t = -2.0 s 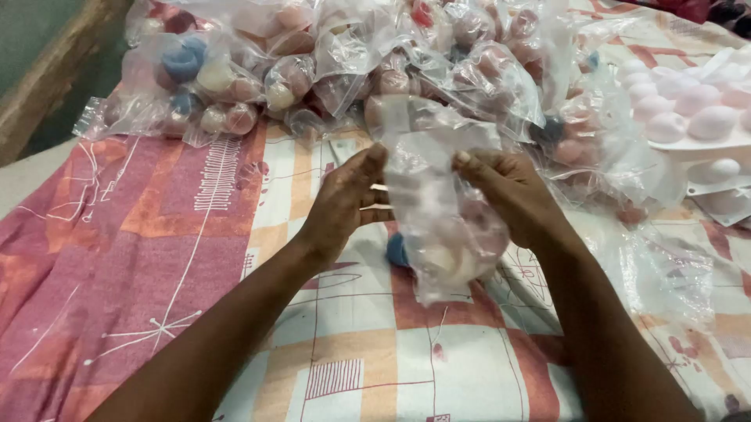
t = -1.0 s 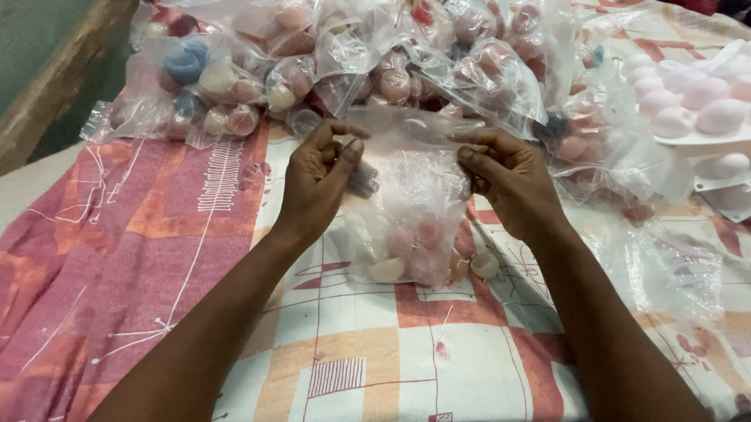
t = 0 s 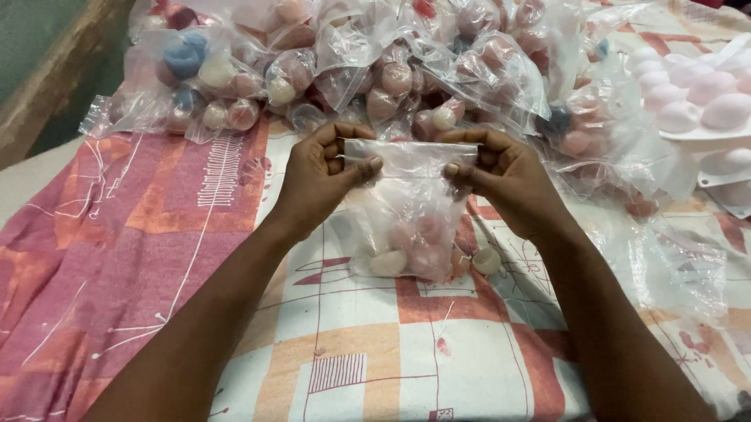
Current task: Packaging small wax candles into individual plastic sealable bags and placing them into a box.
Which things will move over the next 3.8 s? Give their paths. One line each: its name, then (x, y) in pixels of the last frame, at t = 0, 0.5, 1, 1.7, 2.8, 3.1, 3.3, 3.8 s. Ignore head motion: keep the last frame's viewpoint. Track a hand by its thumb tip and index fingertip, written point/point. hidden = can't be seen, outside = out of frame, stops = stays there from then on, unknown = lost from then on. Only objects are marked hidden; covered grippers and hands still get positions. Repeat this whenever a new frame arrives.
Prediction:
clear bag of pink and cream candles: (408, 211) (410, 215) (412, 215) (415, 213) (419, 219) (417, 224) (400, 249) outside
left hand: (377, 162)/(371, 139) (354, 152)/(365, 157) (383, 171)/(385, 155) (389, 167)/(376, 170) (396, 190)/(400, 168) (409, 195)/(408, 171) (391, 229)/(379, 222) outside
right hand: (453, 171)/(444, 142) (474, 163)/(456, 156) (460, 172)/(451, 144) (465, 165)/(459, 161) (432, 186)/(428, 165) (442, 186)/(436, 172) (431, 218)/(424, 205) outside

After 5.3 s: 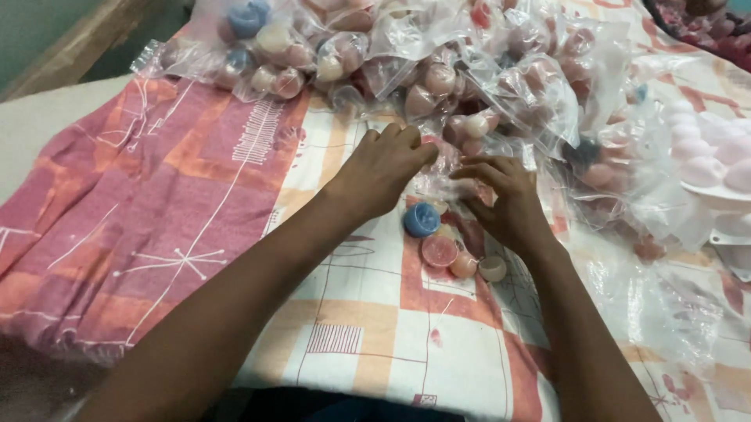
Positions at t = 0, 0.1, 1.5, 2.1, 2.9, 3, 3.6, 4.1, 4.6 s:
clear zip bag with red and pink candles: (437, 170) (438, 166) (456, 198) (475, 207) (486, 211) (487, 208) (384, 126) (446, 229) (449, 235)
round blue wax candle: (421, 219) (421, 219) (421, 219) (421, 219) (426, 223) (426, 223) (430, 226) (500, 168) (466, 224)
left hand: (398, 173)/(424, 157) (409, 171)/(422, 158) (464, 153)/(471, 139) (473, 168)/(489, 164) (499, 196)/(502, 178) (499, 194)/(500, 183) (388, 66)/(380, 51) (465, 201)/(470, 185) (467, 205)/(473, 188)
right hand: (461, 197)/(456, 176) (466, 183)/(466, 165) (498, 174)/(485, 179) (517, 172)/(509, 177) (528, 154)/(517, 164) (531, 152)/(519, 160) (423, 255)/(412, 208) (520, 171)/(508, 141) (496, 200)/(460, 205)

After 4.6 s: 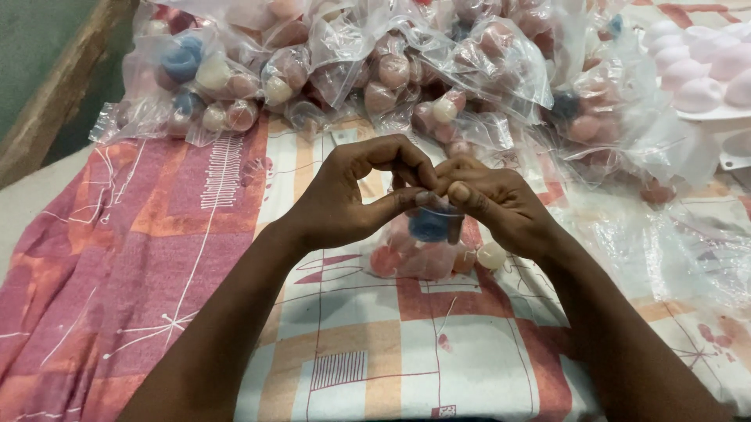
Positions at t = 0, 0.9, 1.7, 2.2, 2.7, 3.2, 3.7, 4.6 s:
clear zip bag with red and pink candles: (417, 238) (424, 189) (418, 183) (417, 180) (419, 176) (420, 174) (423, 181) (422, 183)
round blue wax candle: (429, 224) (423, 201) (419, 205) (415, 200) (416, 197) (418, 190) (419, 198) (416, 199)
left hand: (427, 204)/(429, 186) (408, 150)/(406, 137) (397, 143)/(393, 121) (396, 141)/(391, 126) (400, 146)/(387, 139) (403, 139)/(388, 139) (399, 147)/(385, 145) (424, 165)/(411, 154)
right hand: (456, 193)/(426, 202) (491, 184)/(491, 181) (482, 157)/(480, 137) (477, 162)/(475, 141) (475, 158)/(475, 153) (477, 153)/(478, 151) (482, 159)/(483, 154) (460, 173)/(461, 167)

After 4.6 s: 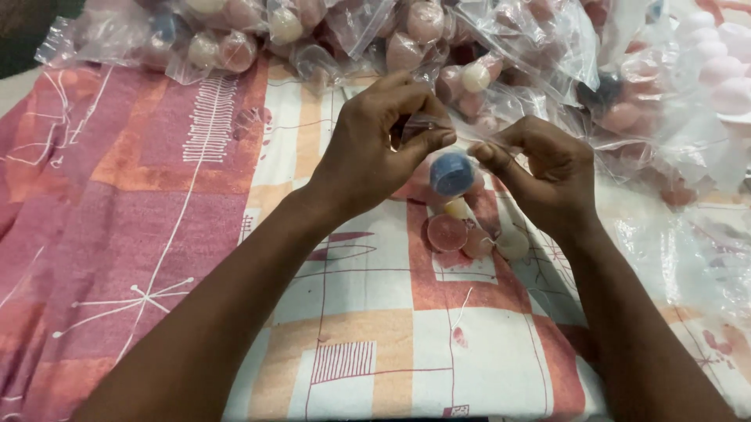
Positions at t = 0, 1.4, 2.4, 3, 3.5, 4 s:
clear zip bag with red and pink candles: (444, 162) (445, 180) (432, 168) (418, 175) (275, 181) (208, 245)
round blue wax candle: (452, 175) (461, 187) (442, 177) (427, 194) (295, 197) (219, 251)
left hand: (451, 142)/(439, 128) (446, 151)/(425, 137) (442, 130)/(430, 120) (424, 131)/(417, 118) (301, 108)/(316, 113) (272, 151)/(270, 133)
right hand: (483, 157)/(484, 150) (463, 162)/(471, 150) (491, 149)/(504, 147) (482, 156)/(487, 147) (477, 132)/(482, 130) (509, 150)/(516, 123)

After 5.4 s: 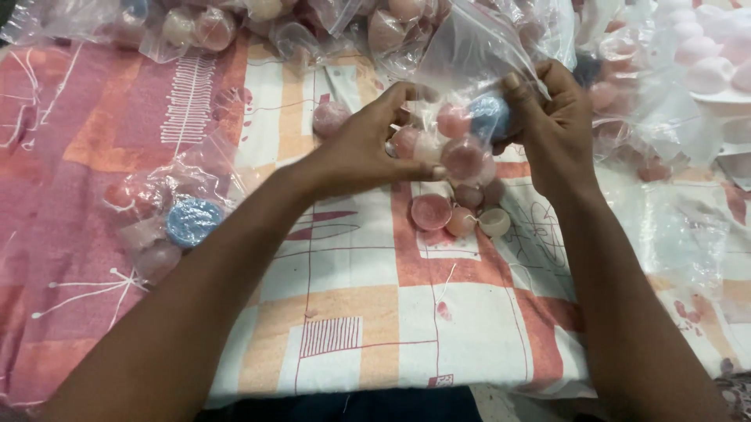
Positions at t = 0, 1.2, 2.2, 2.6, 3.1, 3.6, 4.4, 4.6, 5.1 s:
clear zip bag with blue, pink and cream candles: (467, 105) (454, 133) (437, 147) (395, 120) (423, 132) (419, 139) (410, 59) (413, 55) (416, 83)
round pink wax candle: (431, 212) (431, 212) (431, 212) (431, 212) (431, 212) (431, 212) (431, 212) (419, 211) (453, 160)
small peach wax candle: (461, 222) (461, 222) (461, 222) (461, 222) (461, 222) (461, 222) (461, 222) (449, 207) (424, 178)
left hand: (443, 172)/(437, 105) (465, 166)/(433, 131) (432, 146)/(421, 143) (373, 72)/(357, 73) (423, 102)/(408, 94) (424, 92)/(419, 64) (365, 79)/(384, 50) (365, 84)/(381, 40) (362, 80)/(382, 51)
right hand: (514, 80)/(511, 90) (464, 132)/(453, 138) (452, 147)/(439, 154) (445, 154)/(443, 166) (464, 124)/(485, 105) (450, 148)/(424, 142) (441, 214)/(424, 160) (427, 244)/(403, 198) (458, 239)/(422, 204)

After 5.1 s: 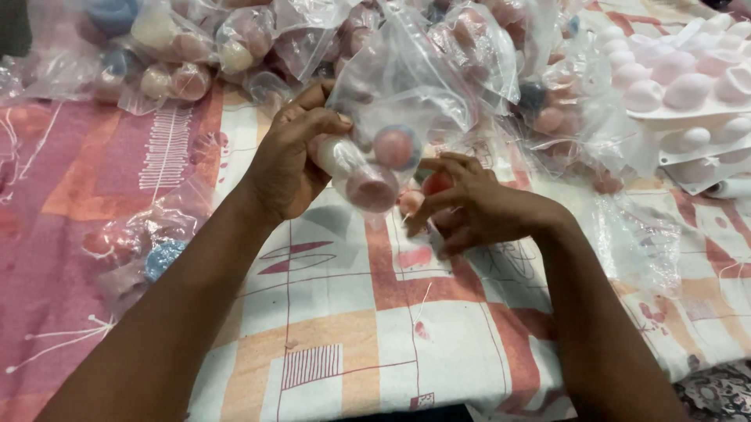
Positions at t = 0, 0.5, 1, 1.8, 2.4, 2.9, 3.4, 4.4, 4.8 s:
clear zip bag with blue, pink and cream candles: (390, 123) (409, 157) (429, 182) (419, 192) (438, 144) (443, 142) (420, 131) (442, 176) (417, 164)
small peach wax candle: (411, 203) hidden hidden hidden hidden hidden (425, 184) hidden hidden
left hand: (341, 119)/(360, 91) (370, 148)/(388, 127) (404, 216)/(411, 167) (373, 204)/(380, 160) (379, 124)/(377, 105) (404, 190)/(390, 125) (393, 177)/(380, 110) (394, 143)/(398, 107) (375, 120)/(368, 82)
right hand: (450, 259)/(412, 228) (479, 144)/(469, 126) (497, 122)/(476, 120) (480, 164)/(466, 155) (525, 121)/(512, 118) (541, 140)/(501, 122) (521, 119)/(498, 120) (497, 140)/(498, 134) (493, 141)/(497, 125)

